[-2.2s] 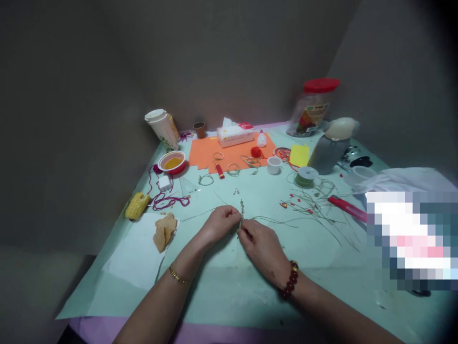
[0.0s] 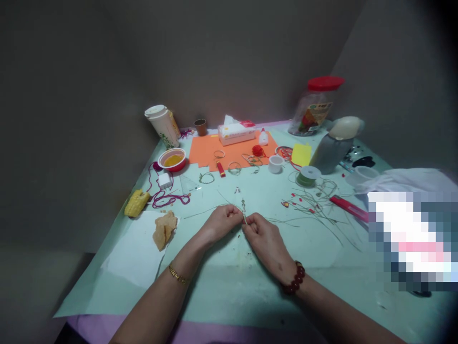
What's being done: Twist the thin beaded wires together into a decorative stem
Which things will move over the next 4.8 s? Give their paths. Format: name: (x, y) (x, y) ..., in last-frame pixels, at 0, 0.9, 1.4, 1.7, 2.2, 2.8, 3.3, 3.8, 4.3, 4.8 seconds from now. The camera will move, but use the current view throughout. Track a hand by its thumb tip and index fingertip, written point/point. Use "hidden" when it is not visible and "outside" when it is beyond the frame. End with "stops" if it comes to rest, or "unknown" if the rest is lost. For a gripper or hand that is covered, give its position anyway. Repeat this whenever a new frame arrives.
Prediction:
left hand: (243, 217)/(240, 221) (244, 216)/(237, 222) (245, 214)/(237, 220) (238, 214)/(234, 220) (245, 231)/(245, 226) (249, 231)/(245, 234) (246, 229)/(242, 237) (246, 224)/(243, 234) (247, 227)/(250, 231) (258, 228)/(255, 233)
right hand: (246, 226)/(247, 231) (254, 235)/(246, 233) (243, 220)/(247, 223) (247, 220)/(251, 225) (249, 221)/(253, 227) (268, 221)/(268, 226) (259, 197)/(253, 196) (250, 231)/(251, 236) (253, 218)/(255, 220) (251, 215)/(255, 217)

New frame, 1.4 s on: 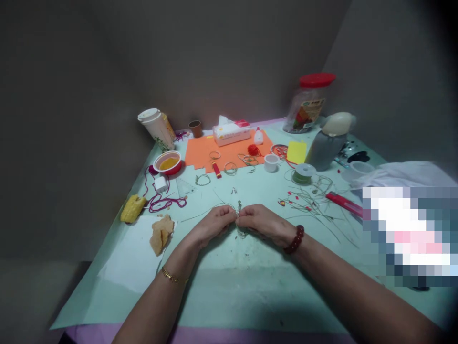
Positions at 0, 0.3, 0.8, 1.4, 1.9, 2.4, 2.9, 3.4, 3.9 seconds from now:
left hand: (240, 215)/(233, 221) (234, 215)/(230, 221) (241, 232)/(241, 227) (244, 232)/(241, 235) (242, 229)/(238, 238) (241, 225)/(239, 235) (242, 227)/(246, 232) (254, 228)/(252, 233) (248, 225)/(248, 227)
right hand: (238, 221)/(243, 224) (244, 221)/(247, 225) (245, 221)/(249, 227) (264, 221)/(265, 226) (255, 197)/(248, 196) (246, 232)/(247, 237) (248, 219)/(251, 220) (246, 216)/(251, 218) (252, 219)/(253, 220)

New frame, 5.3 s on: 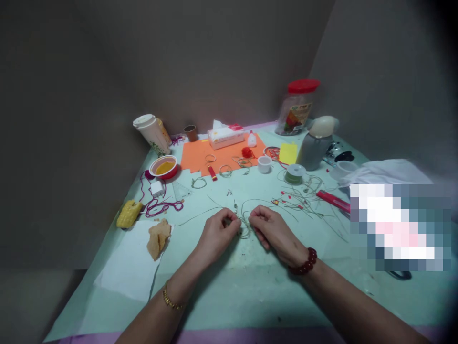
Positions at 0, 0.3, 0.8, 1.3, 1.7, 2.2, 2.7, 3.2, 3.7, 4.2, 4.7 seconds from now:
left hand: (239, 221)/(238, 225) (241, 227)/(240, 230) (240, 217)/(236, 223) (244, 220)/(242, 223) (245, 220)/(240, 227) (245, 221)/(241, 226) (241, 219)/(236, 227) (242, 221)/(241, 233) (244, 220)/(244, 233) (249, 227)/(242, 231) (245, 233)/(241, 238)
right hand: (251, 221)/(252, 223) (251, 222)/(253, 224) (251, 221)/(253, 224) (248, 220)/(250, 222) (250, 220)/(249, 221) (247, 220)/(247, 221) (243, 223)/(246, 223) (246, 223)/(245, 229) (247, 221)/(247, 230) (249, 223)/(250, 229) (249, 220)/(251, 224)

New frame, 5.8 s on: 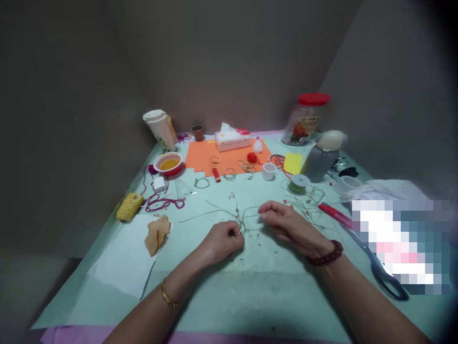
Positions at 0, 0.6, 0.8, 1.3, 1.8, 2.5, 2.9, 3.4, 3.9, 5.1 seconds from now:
left hand: (243, 240)/(238, 240) (241, 243)/(238, 242) (242, 241)/(238, 240) (242, 231)/(240, 238) (237, 234)/(240, 238) (241, 230)/(240, 238) (238, 228)/(237, 237) (235, 231)/(239, 236) (238, 236)/(239, 244) (235, 224)/(238, 224)
right hand: (264, 216)/(263, 213) (292, 208)/(295, 203) (252, 228)/(249, 228) (249, 224)/(248, 232) (248, 220)/(246, 226) (254, 222)/(249, 222) (244, 220)/(243, 225) stops

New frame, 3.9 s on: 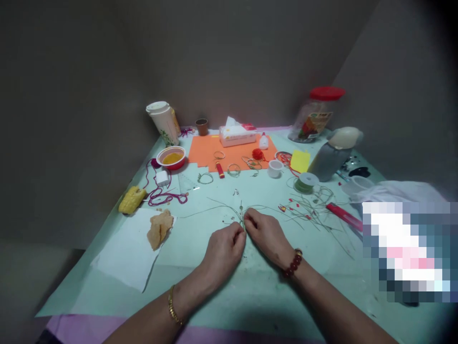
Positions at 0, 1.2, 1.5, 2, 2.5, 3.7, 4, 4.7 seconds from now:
left hand: (242, 234)/(243, 243) (239, 222)/(242, 222) (241, 219)/(244, 224) (239, 218)/(241, 223) (247, 223)/(240, 232) (247, 216)/(241, 221) (247, 216)/(241, 222) (244, 214)/(240, 222)
right hand: (249, 221)/(247, 226) (250, 221)/(250, 225) (251, 220)/(250, 225) (250, 220)/(251, 225) (250, 219)/(252, 224) (265, 232)/(266, 241) (291, 256)/(290, 265) (250, 213)/(248, 219)

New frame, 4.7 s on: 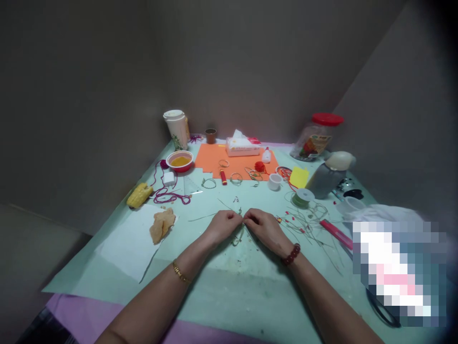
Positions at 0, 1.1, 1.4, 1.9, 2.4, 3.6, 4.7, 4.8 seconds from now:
right hand: (248, 220)/(245, 225) (269, 191)/(265, 191) (239, 199)/(237, 202) (237, 213)/(235, 212) (233, 202)/(232, 205) (237, 165)/(236, 166) (248, 222)/(246, 227) (248, 223)/(246, 228)

